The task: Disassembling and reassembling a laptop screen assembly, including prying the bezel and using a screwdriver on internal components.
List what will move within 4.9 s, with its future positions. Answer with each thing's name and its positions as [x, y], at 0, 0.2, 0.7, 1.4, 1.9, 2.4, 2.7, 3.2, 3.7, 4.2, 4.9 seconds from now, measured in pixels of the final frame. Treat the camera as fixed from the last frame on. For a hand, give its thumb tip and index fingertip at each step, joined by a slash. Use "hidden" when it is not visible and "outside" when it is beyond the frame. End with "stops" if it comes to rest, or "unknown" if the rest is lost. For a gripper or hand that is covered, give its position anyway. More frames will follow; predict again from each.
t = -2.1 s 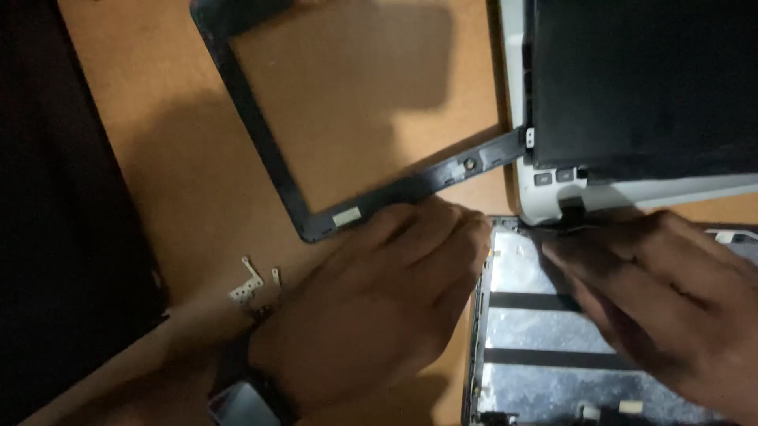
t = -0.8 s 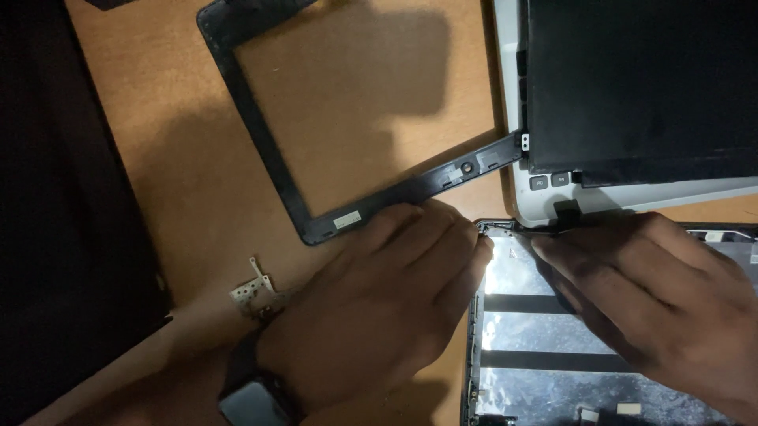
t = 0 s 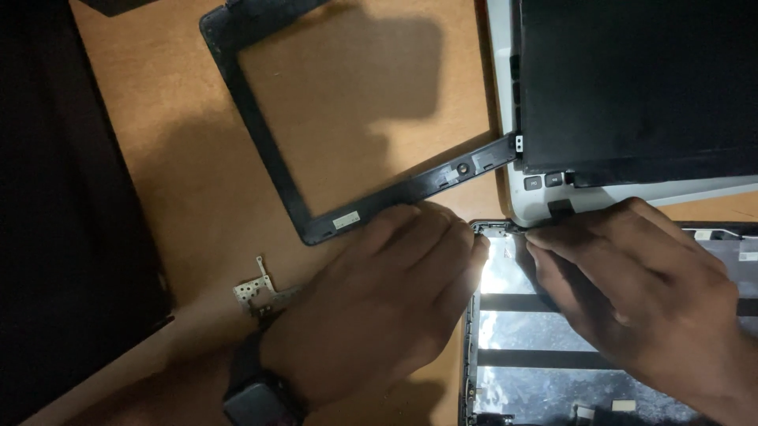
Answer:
left hand: [459, 279]/[476, 244] [461, 275]/[477, 244] [452, 286]/[474, 248] [439, 280]/[469, 238] [438, 279]/[480, 231] [440, 275]/[483, 242] [449, 270]/[492, 240] [480, 315]/[489, 253] [431, 265]/[490, 242] [443, 277]/[502, 242] [427, 253]/[496, 232]
right hand: [528, 247]/[539, 231] [522, 256]/[532, 232] [524, 243]/[531, 230] [528, 256]/[529, 235] [543, 296]/[517, 256] [556, 307]/[536, 247] [524, 285]/[540, 252] [564, 271]/[538, 241] [545, 258]/[551, 226] [556, 239]/[570, 228] [525, 250]/[544, 237]

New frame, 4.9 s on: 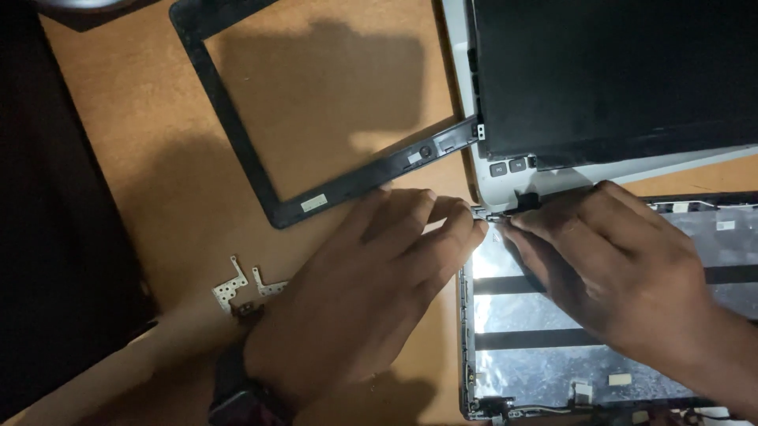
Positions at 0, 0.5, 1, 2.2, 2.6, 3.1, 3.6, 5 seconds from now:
foil-lined laptop lid back cover: [611, 304] [609, 309] [603, 302] [596, 291] [596, 290] [600, 293] [624, 297] [633, 294]
left hand: [402, 259]/[469, 226] [443, 269]/[464, 263] [453, 271]/[471, 253] [453, 285]/[480, 242] [458, 293]/[486, 236] [459, 289]/[486, 236] [450, 301]/[481, 253] [512, 291]/[519, 245]
right hand: [505, 237]/[520, 222] [501, 261]/[509, 236] [503, 260]/[512, 239] [512, 242]/[522, 230] [513, 241]/[527, 230] [519, 237]/[527, 220] [560, 247]/[566, 218] [560, 255]/[569, 233]

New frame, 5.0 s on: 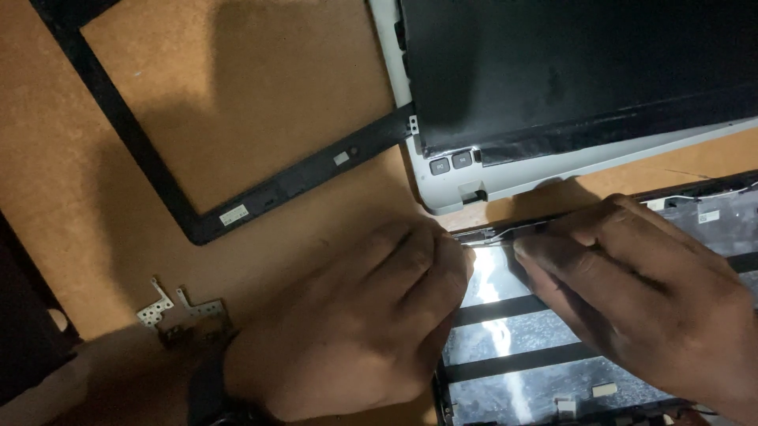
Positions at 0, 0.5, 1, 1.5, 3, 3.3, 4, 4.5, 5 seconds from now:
foil-lined laptop lid back cover: [598, 310] [599, 311] [598, 315] [600, 314] [642, 317] [646, 324] [647, 325] [642, 325] [647, 328]
left hand: [457, 312]/[463, 256] [472, 307]/[464, 272] [473, 293]/[473, 261] [474, 289]/[458, 275] [497, 256]/[488, 280] [533, 262]/[503, 290] [503, 239]/[510, 271] [536, 245]/[533, 270] [499, 235]/[516, 265]
right hand: [518, 261]/[523, 237] [516, 273]/[516, 245] [521, 259]/[527, 238] [550, 238]/[532, 211] [562, 248]/[568, 212] [562, 250]/[562, 207] [569, 241]/[564, 216] [568, 244]/[566, 218] [576, 242]/[564, 225]

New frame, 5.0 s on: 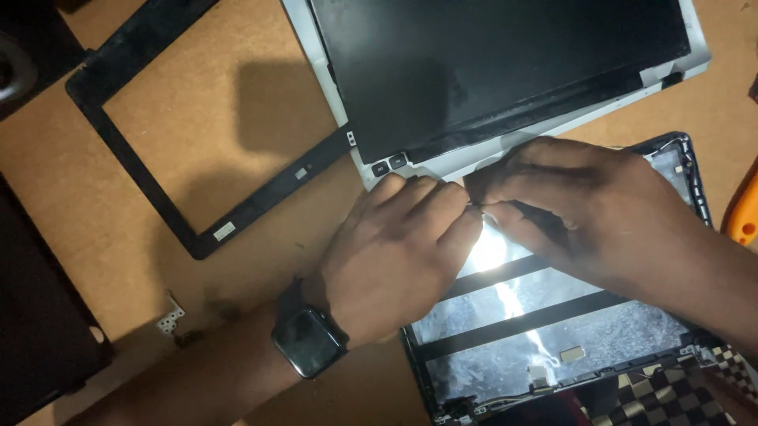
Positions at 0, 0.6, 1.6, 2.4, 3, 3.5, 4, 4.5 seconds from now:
foil-lined laptop lid back cover: [557, 276] [557, 282] [551, 282] [559, 279] [574, 279] [577, 278] [574, 277] [557, 275]
left hand: [430, 217]/[448, 240] [431, 238]/[422, 271] [430, 221]/[458, 232] [416, 222]/[463, 226] [462, 235]/[489, 211] [489, 226]/[473, 216] [451, 226]/[470, 215] [463, 209]/[453, 243]
right hand: [490, 213]/[480, 201] [492, 219]/[484, 204] [653, 219]/[645, 200] [647, 236]/[636, 211] [643, 237]/[642, 213] [642, 238]/[638, 212] [588, 287]/[572, 230] [520, 273]/[495, 216]

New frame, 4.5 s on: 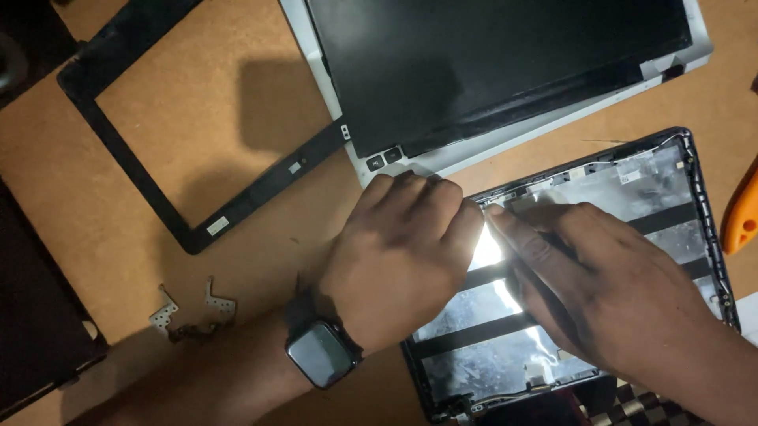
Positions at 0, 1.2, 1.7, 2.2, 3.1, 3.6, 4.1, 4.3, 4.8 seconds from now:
foil-lined laptop lid back cover: [557, 273] [569, 273] stops
left hand: [461, 205]/[451, 240] [458, 209]/[471, 224] [459, 211]/[471, 224] [448, 217]/[468, 226] [460, 210]/[471, 233] [457, 214]/[466, 221] [453, 205]/[467, 222] [453, 206]/[465, 227] [453, 212]/[469, 221]
right hand: [519, 271]/[494, 212] [518, 283]/[501, 230] [509, 294]/[495, 235] [520, 289]/[489, 228] [523, 291]/[491, 231] [529, 285]/[495, 227] [524, 283]/[495, 229] stops

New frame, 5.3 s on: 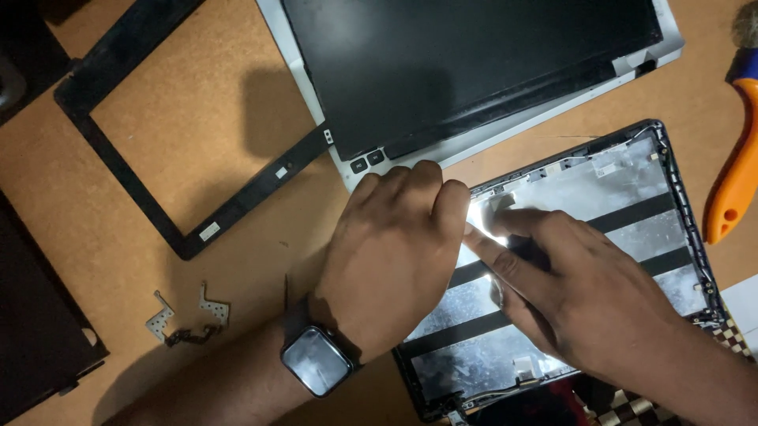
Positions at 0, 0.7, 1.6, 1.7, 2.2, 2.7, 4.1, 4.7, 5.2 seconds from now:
foil-lined laptop lid back cover: [544, 269] [538, 271] [538, 267] [538, 266] [548, 265] [549, 268] [548, 268] [497, 270] [462, 259]
left hand: [423, 217]/[442, 222] [439, 218]/[439, 240] [433, 219]/[433, 234] [427, 222]/[437, 228] [446, 230]/[446, 223] [448, 222]/[452, 219] [452, 231]/[455, 212] [398, 222]/[409, 231] [385, 221]/[382, 256]

